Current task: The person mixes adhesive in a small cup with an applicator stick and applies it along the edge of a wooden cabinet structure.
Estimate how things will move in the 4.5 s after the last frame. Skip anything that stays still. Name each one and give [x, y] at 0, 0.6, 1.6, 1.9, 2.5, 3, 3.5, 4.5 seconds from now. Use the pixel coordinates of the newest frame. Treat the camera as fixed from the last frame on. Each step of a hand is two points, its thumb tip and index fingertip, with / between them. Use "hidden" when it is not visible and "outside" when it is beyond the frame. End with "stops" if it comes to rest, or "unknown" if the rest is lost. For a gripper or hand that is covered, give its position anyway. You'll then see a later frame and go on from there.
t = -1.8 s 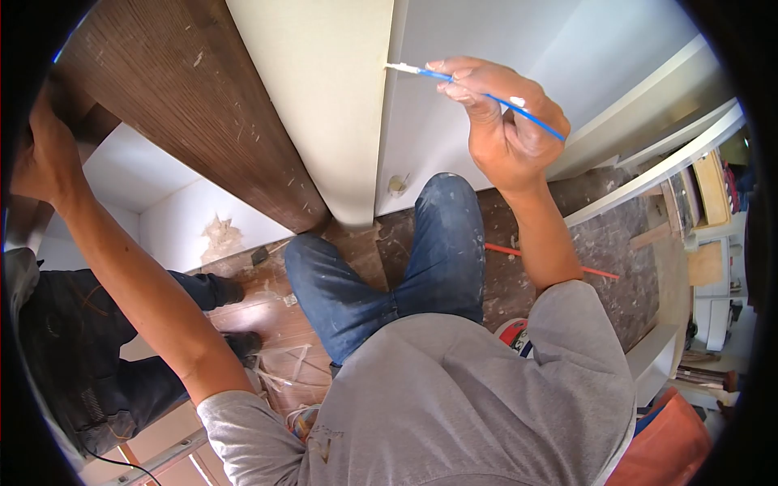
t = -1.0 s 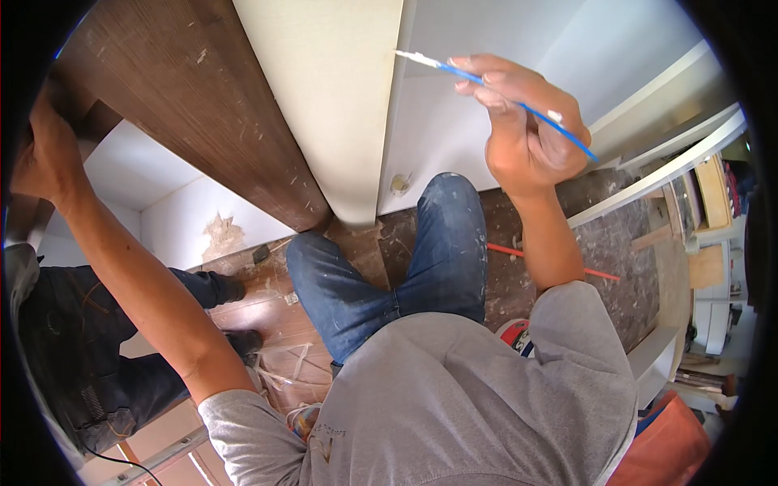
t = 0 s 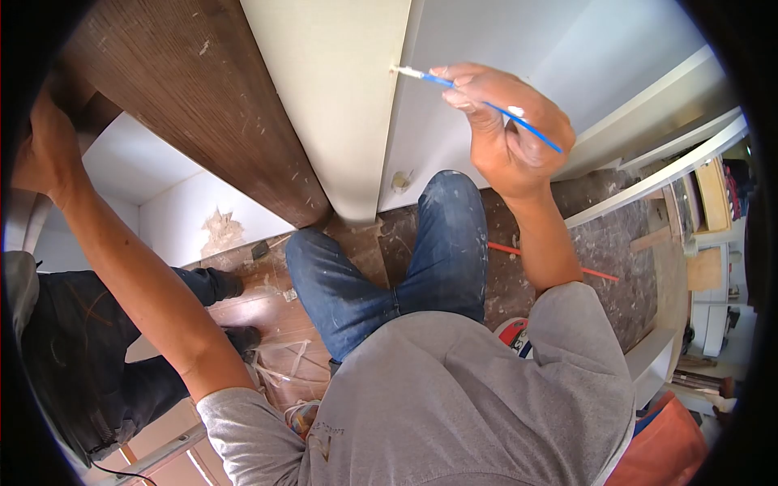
thin blue applicator brush: [481, 101] [479, 103] [448, 151] [464, 141] [447, 163] [435, 162] [510, 92] [546, 97]
right hand: [450, 86]/[459, 80] [451, 87]/[459, 86] [433, 142]/[439, 141] [445, 131]/[449, 135] [430, 152]/[437, 149] [424, 152]/[426, 150] [472, 87]/[484, 79] [551, 98]/[547, 87]

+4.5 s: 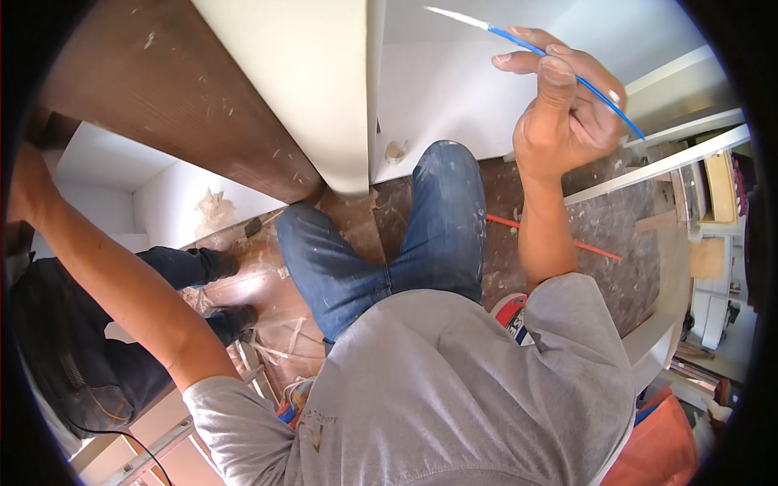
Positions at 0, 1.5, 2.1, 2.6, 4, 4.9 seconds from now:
thin blue applicator brush: [547, 57] [473, 158] [423, 207] [372, 220] hidden [334, 215]
small cup of adhesive: [395, 151] [403, 159] [377, 211] [352, 233] [271, 260] [318, 228]
right hand: [554, 59]/[548, 46] [475, 153]/[474, 156] [414, 208]/[414, 202] [367, 223]/[364, 219] unknown

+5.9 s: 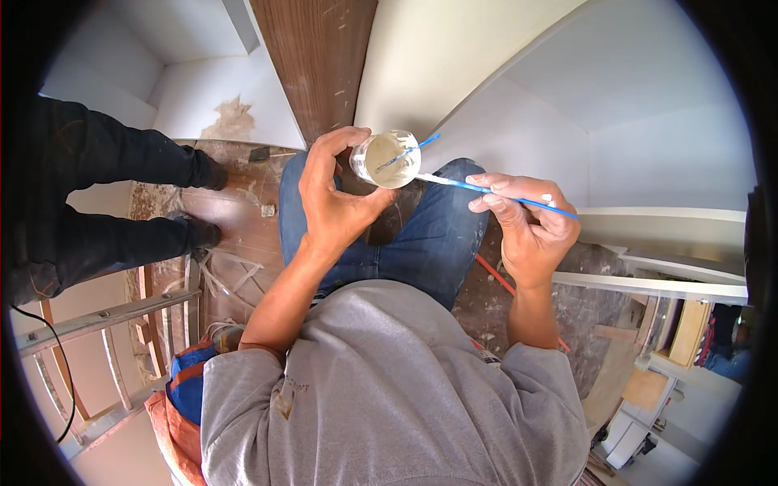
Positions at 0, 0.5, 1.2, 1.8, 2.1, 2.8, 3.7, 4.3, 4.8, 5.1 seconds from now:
thin blue applicator brush: [498, 194] [428, 183] [486, 180] [570, 144] [563, 141] [569, 132] [549, 145] [548, 145] [554, 146] [538, 143]
small cup of adhesive: [388, 159] [394, 175] [387, 163] [363, 175] [350, 181] [341, 182] stops
left hand: [391, 179]/[363, 137] [402, 184]/[378, 149] [402, 182]/[369, 143] [385, 191]/[348, 156] [374, 196]/[336, 162] [367, 199]/[327, 165] stops
right hand: [488, 191]/[495, 185] [420, 182]/[421, 176] [496, 175]/[499, 175] [567, 141]/[580, 140] [553, 134]/[569, 133] [556, 122]/[572, 121] [536, 132]/[550, 131] [534, 132]/[550, 135] [537, 133]/[551, 139] [525, 130]/[537, 133]

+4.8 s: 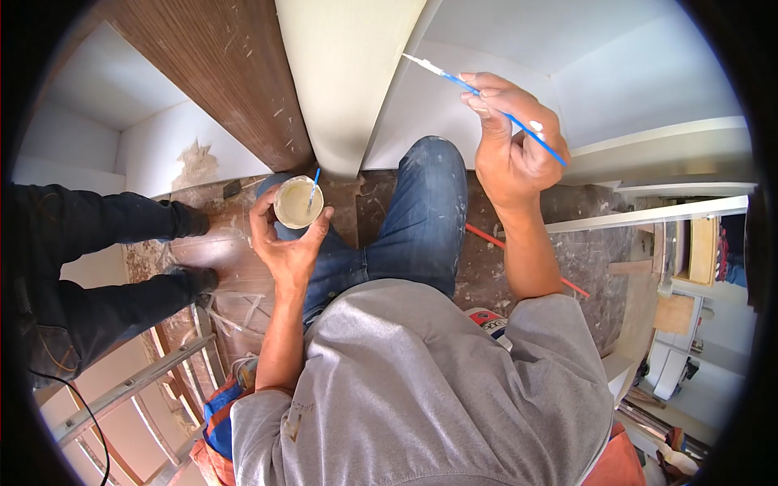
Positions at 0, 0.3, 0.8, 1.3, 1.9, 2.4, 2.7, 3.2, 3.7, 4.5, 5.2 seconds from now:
thin blue applicator brush: [489, 100] [471, 102] [468, 106] [469, 108] [465, 109] [496, 100] [476, 97] [473, 103] [465, 112] [466, 106] [213, 33]
right hand: [466, 92]/[482, 93] [454, 93]/[466, 92] [452, 95]/[463, 96] [451, 99]/[463, 99] [447, 100]/[459, 102] [475, 90]/[491, 90] [456, 85]/[468, 86] [458, 92]/[468, 93] [447, 100]/[459, 99] [461, 98]/[467, 95] [181, 98]/[184, 50]

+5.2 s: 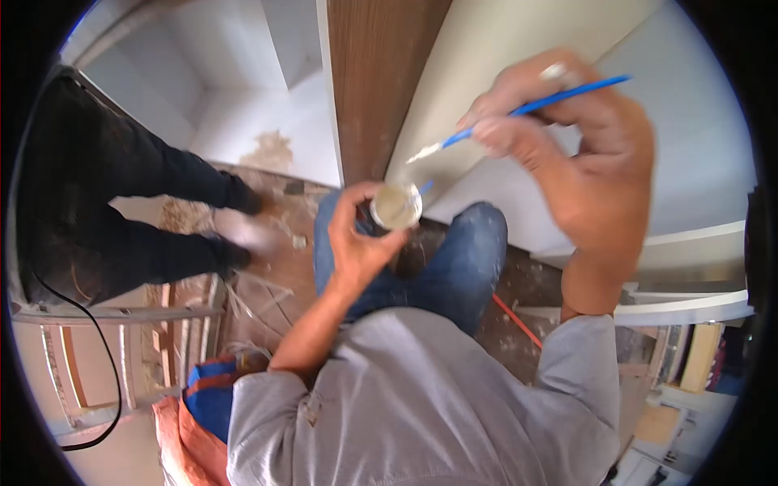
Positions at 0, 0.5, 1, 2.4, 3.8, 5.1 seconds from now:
thin blue applicator brush: [517, 112] [425, 218] [471, 224] [548, 190] [541, 192] [546, 183]
small cup of adhesive: [394, 205] [400, 212] [402, 205] [374, 211] [383, 214] [389, 215]
left hand: [410, 222]/[378, 191] [410, 224]/[382, 190] [407, 220]/[379, 185] [397, 227]/[362, 196] [403, 231]/[373, 199] [408, 230]/[378, 199]
right hand: [483, 124]/[492, 102] [420, 221]/[419, 215] [459, 222]/[464, 218] [543, 187]/[548, 188] [535, 186]/[542, 189] [538, 180]/[543, 179]

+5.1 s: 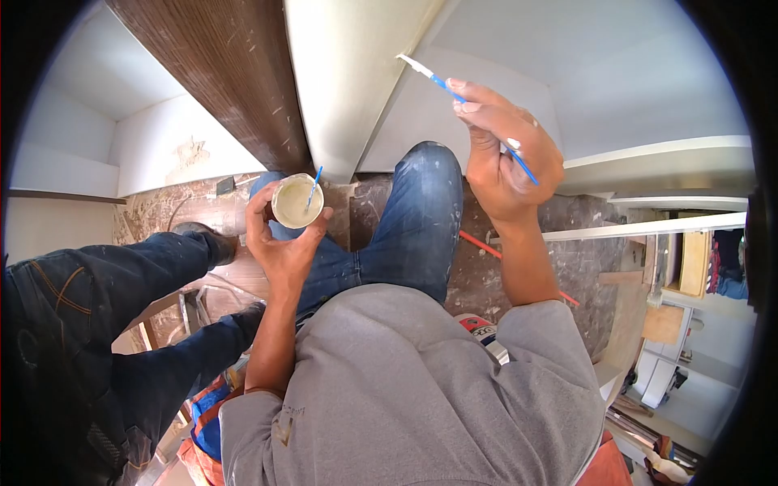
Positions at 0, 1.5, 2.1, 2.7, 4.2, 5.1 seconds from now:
thin blue applicator brush: [474, 112] [456, 117] [482, 110] [489, 111] [496, 112] [480, 113]
right hand: [464, 110]/[466, 108] [456, 119]/[453, 115] [469, 103]/[473, 103] [473, 108]/[480, 106] [477, 107]/[485, 105] [477, 109]/[474, 108]

